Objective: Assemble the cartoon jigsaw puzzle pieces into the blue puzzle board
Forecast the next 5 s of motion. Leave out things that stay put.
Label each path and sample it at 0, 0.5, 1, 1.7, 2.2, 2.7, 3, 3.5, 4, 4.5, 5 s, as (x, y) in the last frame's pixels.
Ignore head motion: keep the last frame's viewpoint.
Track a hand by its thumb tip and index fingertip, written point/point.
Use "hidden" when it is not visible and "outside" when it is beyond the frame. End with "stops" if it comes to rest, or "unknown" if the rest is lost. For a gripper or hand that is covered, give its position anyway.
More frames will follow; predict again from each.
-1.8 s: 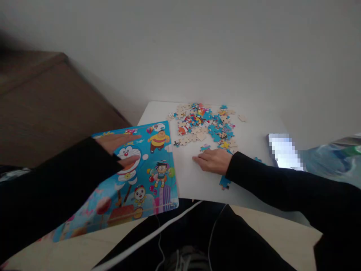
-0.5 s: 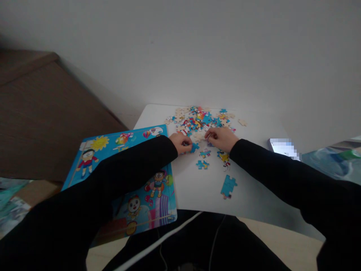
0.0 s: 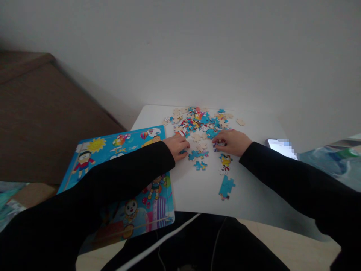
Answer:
blue and pink cluster of joined puzzle pieces: hidden hidden hidden hidden hidden hidden hidden (193, 142) (193, 142) (189, 140) (159, 162)
left hand: (186, 152)/(188, 148) (187, 146)/(193, 141) (195, 138)/(196, 136) (177, 140)/(176, 131) (181, 142)/(180, 133) (182, 144)/(185, 142) (188, 154)/(191, 149) (188, 150)/(190, 144) (177, 145)/(179, 139) (184, 139)/(181, 125) (157, 165)/(155, 150)
right hand: (216, 145)/(212, 143) (207, 146)/(201, 144) (205, 139)/(202, 137) (196, 134)/(192, 128) (204, 142)/(202, 140) (193, 144)/(191, 142) (207, 143)/(204, 142) (202, 136)/(203, 135) (191, 148)/(189, 133) (187, 148)/(186, 126) (181, 150)/(172, 147)

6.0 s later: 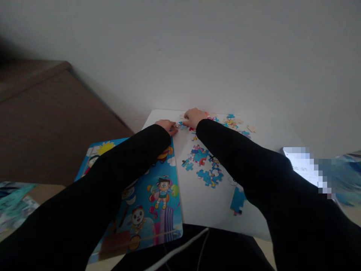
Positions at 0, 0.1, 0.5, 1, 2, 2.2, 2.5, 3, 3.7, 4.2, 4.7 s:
left hand: (176, 130)/(174, 125) (176, 130)/(175, 124) (176, 148)/(183, 143) (172, 138)/(184, 128) (171, 123)/(179, 120) (174, 130)/(180, 124) (173, 136)/(179, 132) (186, 126)/(189, 121) (202, 140)/(203, 135) (195, 133)/(201, 126) (179, 124)/(177, 119)
right hand: (184, 123)/(185, 118) (187, 124)/(186, 117) (207, 140)/(202, 140) (215, 158)/(210, 151) (199, 126)/(196, 125) (204, 130)/(198, 124) (206, 129)/(201, 124) (212, 136)/(210, 132) (208, 129)/(206, 128) (211, 130)/(207, 128) (217, 127)/(214, 121)

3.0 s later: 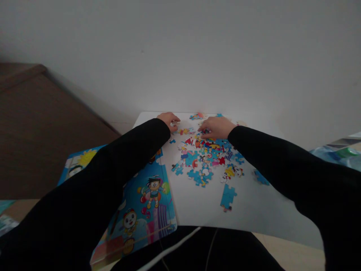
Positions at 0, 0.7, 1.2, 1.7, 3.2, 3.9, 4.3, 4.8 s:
left hand: (176, 127)/(179, 122) (193, 141)/(193, 135) (185, 134)/(191, 127) (169, 126)/(167, 121) (188, 126)/(192, 124) (190, 126)/(190, 121) (186, 118)/(186, 116) (204, 129)/(207, 124)
right hand: (202, 136)/(200, 132) (198, 129)/(196, 128) (201, 130)/(197, 128) (206, 127)/(203, 121) (197, 124)/(198, 120) (200, 118)/(201, 119) (206, 124)/(204, 121) (214, 118)/(212, 115)

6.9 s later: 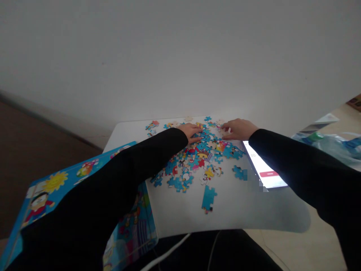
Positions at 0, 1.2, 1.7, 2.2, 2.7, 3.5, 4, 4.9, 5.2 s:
left hand: (199, 138)/(202, 130) (192, 137)/(193, 131) (186, 133)/(191, 128) (187, 127)/(188, 123) (188, 125)/(190, 122) (179, 163)/(182, 152) (174, 171)/(179, 154) (166, 164)/(159, 143) (168, 168)/(170, 150)
right hand: (222, 138)/(221, 129) (204, 132)/(202, 129) (208, 128)/(208, 126) (198, 130)/(196, 130) (218, 119)/(219, 114) (212, 148)/(210, 141) (228, 135)/(225, 135) (192, 150)/(188, 137) (179, 167)/(169, 150)

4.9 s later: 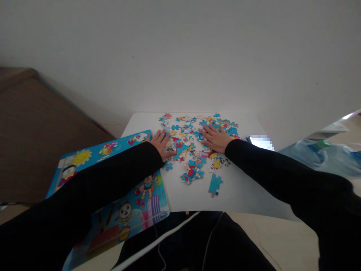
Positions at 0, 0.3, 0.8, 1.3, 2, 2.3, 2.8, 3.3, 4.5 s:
blue cartoon puzzle board: (107, 191) (107, 191) (107, 191) (107, 191) (107, 191) (107, 191) (107, 191) (115, 184) (137, 169)
left hand: (176, 153)/(171, 133) (178, 156)/(180, 141) (183, 158)/(183, 145) unknown
right hand: (201, 143)/(198, 131) (188, 156)/(180, 140) (207, 142)/(203, 125) (196, 147)/(191, 143) (199, 165)/(193, 155) (209, 190)/(197, 176) (202, 163)/(196, 153) (186, 157)/(181, 141) (191, 139)/(189, 129)

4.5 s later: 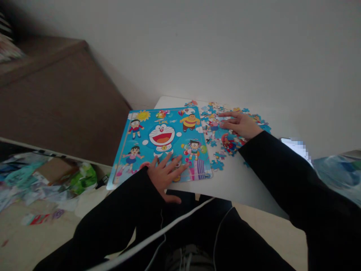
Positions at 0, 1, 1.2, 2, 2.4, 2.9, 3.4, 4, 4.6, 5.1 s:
blue strip of joined puzzle pieces: (234, 175) (234, 175) (234, 175) (234, 175) (243, 164) (242, 160) (248, 164) (206, 156) (181, 159) (179, 159)
left hand: (178, 201)/(186, 165) (144, 177)/(141, 164) (139, 177)/(136, 162) (155, 178)/(164, 165) (168, 173)/(173, 158) (152, 172)/(142, 151) (154, 177)/(145, 156) (183, 162)/(180, 152) (180, 173)/(173, 157) (175, 161)/(176, 155)
right hand: (218, 127)/(216, 118) (182, 169)/(173, 162) (226, 168)/(217, 161) (250, 166)/(245, 156) (240, 168)/(237, 163) (243, 167)/(236, 151) (240, 160)/(240, 156) (201, 156)/(209, 150) (190, 164)/(187, 154) (192, 168)/(190, 156)

